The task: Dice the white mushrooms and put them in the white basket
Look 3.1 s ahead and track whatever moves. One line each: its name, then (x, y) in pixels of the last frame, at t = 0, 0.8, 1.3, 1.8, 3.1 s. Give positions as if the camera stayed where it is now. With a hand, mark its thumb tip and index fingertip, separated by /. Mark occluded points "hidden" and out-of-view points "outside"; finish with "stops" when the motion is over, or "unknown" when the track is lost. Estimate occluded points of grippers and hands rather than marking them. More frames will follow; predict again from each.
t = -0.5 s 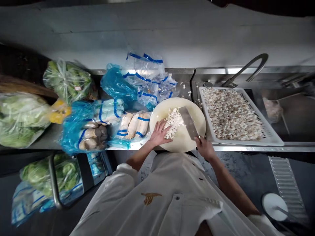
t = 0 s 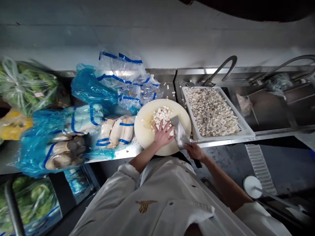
steel cleaver: (180, 133) (233, 130) (244, 125) (215, 116) (172, 127)
diced white mushroom pieces: (163, 119) (196, 115) (159, 117) (159, 117) (167, 124)
left hand: (174, 135)/(175, 126) (219, 113)/(220, 109) (238, 113)/(239, 110) (181, 117)/(182, 116) (173, 124)/(169, 118)
right hand: (183, 143)/(187, 150) (238, 138)/(236, 140) (245, 137)/(245, 142) (216, 130)/(214, 135) (171, 138)/(174, 140)

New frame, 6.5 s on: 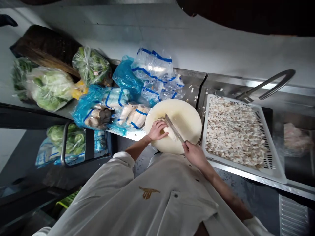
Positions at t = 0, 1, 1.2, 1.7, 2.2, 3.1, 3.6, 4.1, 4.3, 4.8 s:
steel cleaver: (175, 130) (170, 128) (167, 125) (169, 127) (169, 128) (169, 129) (169, 130) (167, 130) (175, 125) (189, 133)
left hand: (168, 134)/(168, 127) (167, 134)/(167, 127) (166, 133)/(166, 126) (164, 132)/(165, 127) (164, 132)/(165, 126) (163, 130)/(164, 126) (163, 130)/(164, 126) (163, 130)/(163, 126) (162, 130)/(165, 126) (160, 131)/(169, 125)
right hand: (183, 144)/(185, 148) (176, 141)/(178, 143) (173, 137)/(175, 138) (176, 141)/(177, 142) (173, 140)/(175, 140) (176, 142)/(177, 142) (174, 142)/(175, 142) (173, 140)/(172, 140) (181, 141)/(180, 141) (191, 147)/(190, 145)

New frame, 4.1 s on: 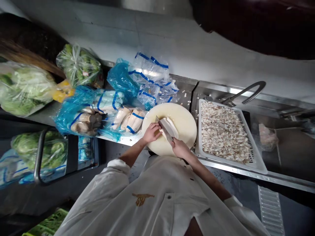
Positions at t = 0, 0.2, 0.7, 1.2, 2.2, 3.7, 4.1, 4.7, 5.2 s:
steel cleaver: (166, 132) (174, 128) (186, 135) (176, 134) (179, 129) (173, 125) (171, 131) (168, 131) (166, 131)
white king oyster mushroom: (168, 129) (168, 130) (169, 131) (165, 133) (169, 134) (169, 136) (169, 134) (168, 133) (168, 130)
left hand: (162, 133)/(162, 129) (161, 133)/(163, 128) (158, 134)/(167, 128) (157, 131)/(158, 122) (171, 130)/(172, 127) (169, 132)/(171, 129) (163, 138)/(165, 132) stops
right hand: (172, 142)/(172, 142) (181, 143)/(179, 143) (189, 148)/(188, 146) (183, 147)/(182, 148) (186, 142)/(186, 143) (180, 135)/(180, 138) (178, 144)/(179, 147) (173, 141)/(174, 143) (172, 143)/(173, 145)

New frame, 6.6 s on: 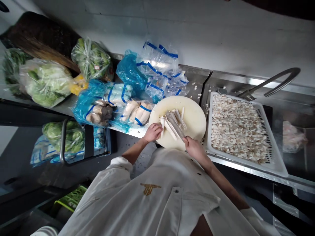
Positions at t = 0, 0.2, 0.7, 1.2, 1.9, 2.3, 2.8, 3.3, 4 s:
steel cleaver: (176, 127) (175, 127) (173, 128) (174, 122) (166, 128) (171, 126) (178, 122) (188, 120) (202, 125)
white king oyster mushroom: (173, 124) (172, 124) (173, 122) (174, 123) (175, 122) (173, 124) (168, 126) (173, 124) (182, 118)
left hand: (162, 133)/(164, 131) (162, 137)/(164, 133) (165, 128)/(167, 126) (163, 129)/(167, 125) (161, 130)/(163, 129) (161, 127)/(162, 125) (162, 123)/(163, 122) (160, 121)/(160, 120) (181, 125)/(182, 110)
right hand: (184, 139)/(185, 142) (183, 139)/(183, 143) (180, 139)/(181, 143) (181, 134)/(182, 137) (174, 138)/(175, 142) (178, 139)/(179, 143) (183, 134)/(185, 142) (193, 133)/(193, 139) (205, 137)/(203, 141)

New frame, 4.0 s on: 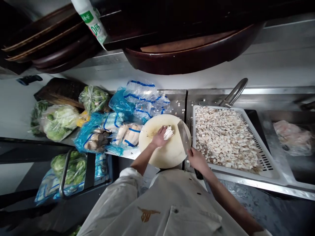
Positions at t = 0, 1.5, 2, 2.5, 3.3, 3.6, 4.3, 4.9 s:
steel cleaver: (184, 138) (169, 132) (166, 131) (163, 132) (157, 134) (156, 133) (152, 136) (148, 140)
white king oyster mushroom: (167, 134) (164, 136) (163, 136) (162, 137) (159, 136) stops
left hand: (167, 140)/(166, 126) (166, 144)/(162, 130) (164, 144)/(160, 131) (161, 145)/(157, 133) (157, 147)/(155, 135) (155, 148)/(154, 137) (152, 150)/(153, 144) (150, 151)/(152, 147)
right hand: (188, 149)/(188, 154) (174, 143)/(176, 146) (172, 143)/(174, 146) (168, 144)/(171, 146) (162, 146)/(165, 147) (161, 146)/(164, 148) (157, 149)/(160, 150) (154, 151)/(157, 153)

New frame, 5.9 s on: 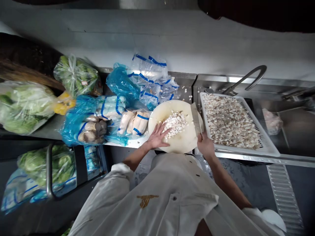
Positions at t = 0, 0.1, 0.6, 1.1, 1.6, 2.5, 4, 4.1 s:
steel cleaver: (196, 121) (200, 125) (192, 140) (214, 145) (265, 145) (212, 126) (207, 140) (229, 141)
white king oyster mushroom: (175, 123) (177, 122) (179, 118) (217, 121) (220, 120) (183, 116) (213, 118) (244, 117)
left hand: (169, 145)/(170, 129) (174, 140)/(175, 126) (185, 134)/(186, 127) (206, 125)/(207, 121) (241, 110)/(241, 109) (176, 131)/(171, 122) (199, 118)/(197, 116) (220, 117)/(220, 115)
right hand: (198, 135)/(198, 137) (200, 137)/(201, 139) (191, 147)/(195, 155) (218, 150)/(218, 152) (274, 158)/(268, 161) (209, 139)/(209, 143) (209, 147)/(211, 148) (232, 150)/(233, 151)

